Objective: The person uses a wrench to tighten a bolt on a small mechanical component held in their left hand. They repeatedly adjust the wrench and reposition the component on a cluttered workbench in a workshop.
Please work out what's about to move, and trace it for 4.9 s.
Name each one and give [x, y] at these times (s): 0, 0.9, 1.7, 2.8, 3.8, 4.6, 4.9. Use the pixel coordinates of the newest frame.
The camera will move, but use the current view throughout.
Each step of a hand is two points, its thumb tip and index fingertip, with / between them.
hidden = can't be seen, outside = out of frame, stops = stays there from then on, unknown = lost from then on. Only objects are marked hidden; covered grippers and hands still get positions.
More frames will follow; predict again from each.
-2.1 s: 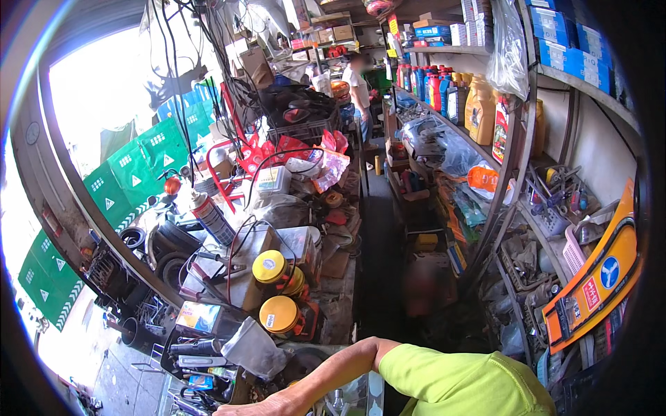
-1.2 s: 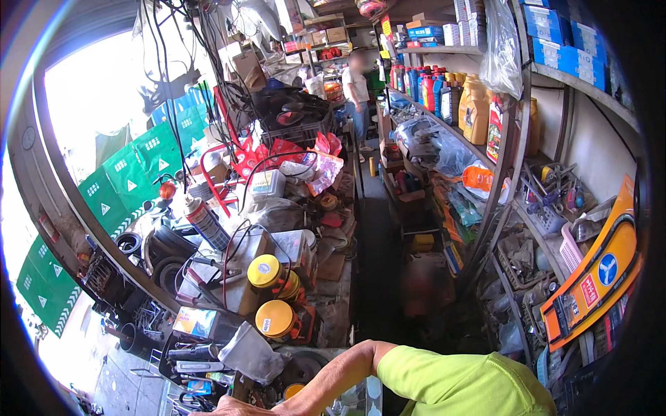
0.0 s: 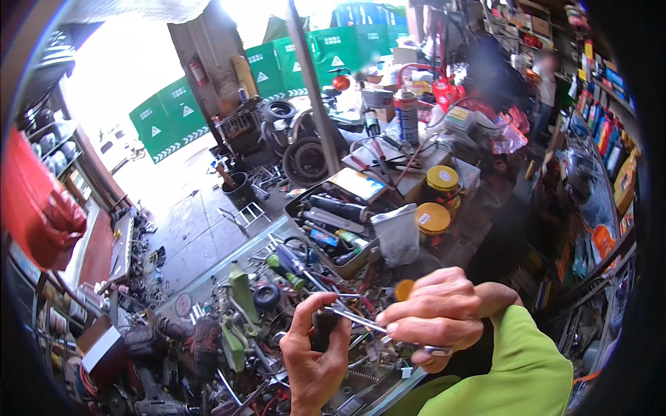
silver combination wrench: [380, 329] [405, 334] [394, 355] [372, 361] [380, 367] [380, 370] [386, 372]
small black cylindrical component with metal bolt: [324, 329] [351, 333] hidden [328, 354] [342, 356] hidden hidden
left hand: [347, 319]/[333, 298] [359, 331]/[369, 330] [375, 355]/[369, 354] [337, 336]/[326, 354] [363, 352]/[368, 352] [370, 345]/[359, 355] [379, 344]/[363, 361]
right hand: [409, 361]/[389, 328] [421, 349]/[418, 330] [407, 361]/[394, 352] [374, 374]/[378, 356] [388, 383]/[389, 363] [394, 380]/[394, 371] [401, 379]/[402, 374]

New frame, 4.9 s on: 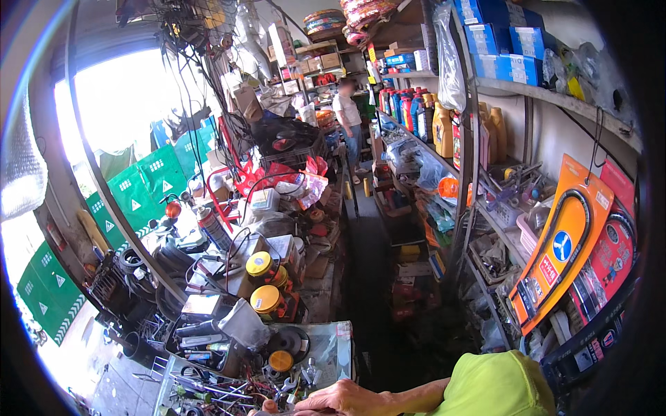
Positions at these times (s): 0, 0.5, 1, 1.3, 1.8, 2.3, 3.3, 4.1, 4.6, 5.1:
silver combination wrench: outside [295, 415] [302, 414] outside outside [360, 408] [270, 396] [278, 400] [315, 405] [316, 398]
small black cylindrical component with metal bolt: hidden hidden hidden outside hidden hidden outside outside [316, 411] outside
left hand: [273, 402]/outside [276, 402]/outside [290, 402]/outside [300, 414]/[297, 415] outside outside [248, 408]/[236, 396] [259, 410]/[240, 393] [326, 414]/[307, 410] outside
right hand: [305, 415]/[308, 412] outside/[303, 408] [319, 414]/[316, 409] outside/[319, 409] outside/[324, 413] [369, 409]/[350, 396] [301, 393]/[281, 383] [303, 398]/[282, 391] [314, 396]/[303, 388] [292, 381]/[282, 373]

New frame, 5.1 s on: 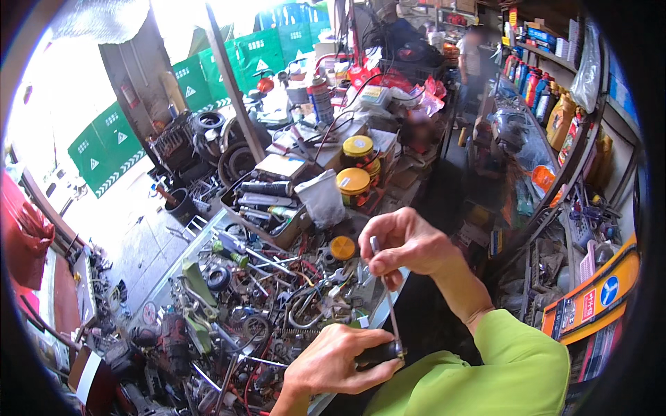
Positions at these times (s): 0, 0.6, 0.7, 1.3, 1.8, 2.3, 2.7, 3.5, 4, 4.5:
silver combination wrench: [387, 296] [342, 275] [336, 274] [345, 296] [338, 287] [335, 285] [335, 284] [322, 216] [315, 176] [328, 232]
small black cylindrical component with metal bolt: [379, 355] [299, 307] [293, 303] [301, 319] [300, 295] [299, 292] [297, 292] hidden hidden hidden
left hand: [396, 365]/[392, 344] [281, 298]/[316, 293] [271, 287]/[310, 288] [296, 317]/[295, 297] [297, 290]/[308, 303] [298, 280]/[310, 300] [306, 283]/[308, 306] [278, 275]/[289, 283] [249, 275]/[248, 264] [241, 276]/[243, 278]
right hand: [375, 265]/[365, 254] [369, 250]/[370, 267] [367, 255]/[374, 279] [366, 293]/[354, 292] [360, 292]/[343, 279] [355, 290]/[339, 274] [356, 292]/[339, 276] [288, 121]/[295, 119] [325, 153]/[332, 182] [341, 228]/[338, 249]

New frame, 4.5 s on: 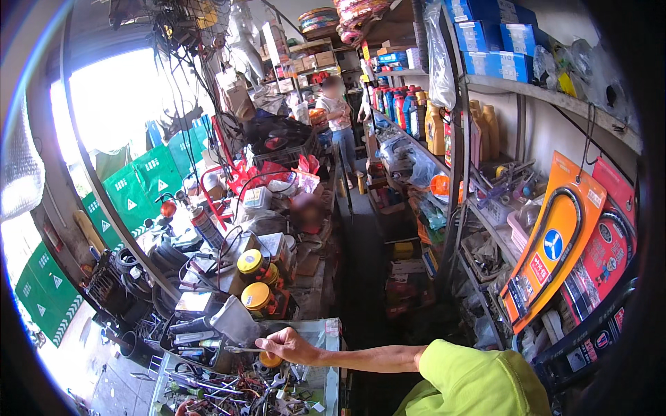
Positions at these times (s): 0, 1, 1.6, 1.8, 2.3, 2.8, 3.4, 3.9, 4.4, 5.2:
silver combination wrench: [251, 349] [265, 349] [267, 357] [266, 356] [269, 353] [255, 358] [275, 395] [284, 407] outside outside
left hand: [190, 410]/[194, 411] [185, 414]/[186, 412] [182, 414]/outside [185, 413]/[189, 414] outside/[180, 413] outside [205, 409]/[204, 414] [196, 413]/outside [223, 398]/outside [233, 397]/outside
right hand: [258, 343]/[267, 358] [272, 340]/[282, 350] [271, 349]/[273, 350] [272, 347]/[279, 352] [273, 343]/[283, 351] [265, 356]/[270, 364] [290, 394]/[284, 396] [295, 402]/[290, 403] outside outside

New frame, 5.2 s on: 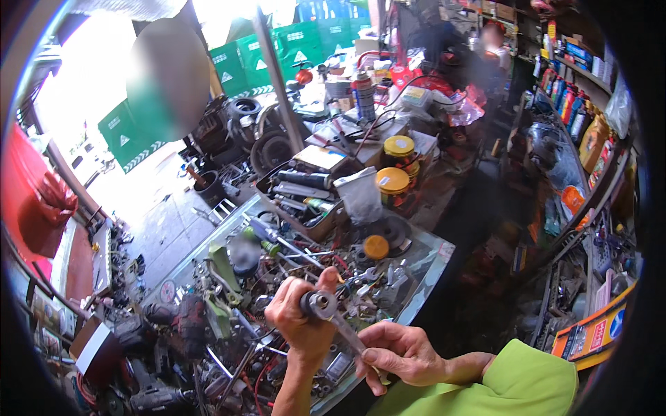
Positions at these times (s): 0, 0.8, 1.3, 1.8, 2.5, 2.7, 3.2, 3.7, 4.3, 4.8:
silver combination wrench: [352, 339] [341, 317] [375, 304] [346, 277] [333, 281] [341, 282] [368, 305] [391, 289] [341, 291] [387, 307]
small black cylindrical component with metal bolt: [314, 305] [303, 311] [336, 314] [305, 281] [283, 282] [293, 284] [343, 322] [354, 343] [296, 289] [321, 294]
left hand: [329, 270]/[312, 301] [328, 285]/[314, 301] [338, 309]/[329, 312] [318, 279]/[312, 256] [277, 270]/[278, 249] [309, 280]/[302, 258] [356, 325]/[352, 312] [375, 360]/[379, 326] [305, 280]/[299, 259] [338, 289]/[331, 265]
right hand: [371, 353]/[353, 341] [372, 321]/[347, 312] [396, 295]/[405, 293] [361, 303]/[361, 293] [362, 299]/[353, 280] [362, 306]/[354, 287] [377, 312]/[369, 299] [391, 243]/[383, 245] [366, 303]/[348, 293] [400, 330]/[395, 312]

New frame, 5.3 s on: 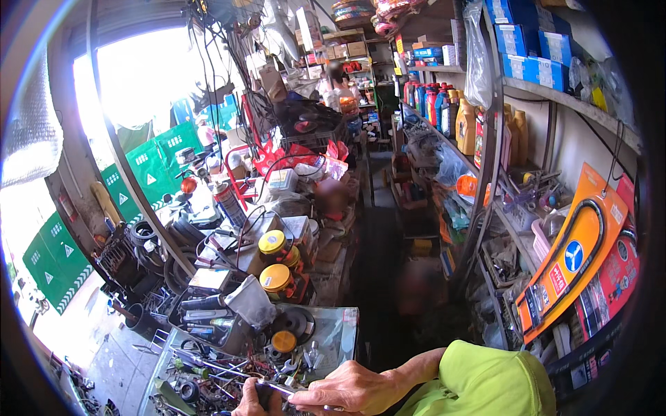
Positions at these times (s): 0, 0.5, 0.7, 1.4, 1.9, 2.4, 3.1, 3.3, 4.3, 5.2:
silver combination wrench: [291, 395] [284, 388] [271, 389] [237, 391] [217, 389] hidden hidden hidden hidden hidden
small black cylindrical component with metal bolt: [263, 396] [261, 394] [246, 393] [213, 400] [194, 401] hidden hidden hidden hidden hidden
left hand: [278, 389]/[258, 376] [275, 387]/[249, 371] [261, 386]/[238, 373] [220, 388]/[202, 392] [203, 396]/[205, 402] [186, 406]/[197, 407] outside/[272, 409] [245, 406]/[239, 403] [216, 396]/[198, 388] [220, 389]/[205, 380]
right hand: [310, 404]/[295, 399] [305, 399]/[283, 391] [297, 406]/[273, 394] [280, 402]/[250, 393] [260, 393]/[234, 385] [249, 383]/[237, 384] [266, 380]/[250, 377] [250, 385]/[239, 377] [250, 383]/[240, 382] [248, 383]/[232, 384]

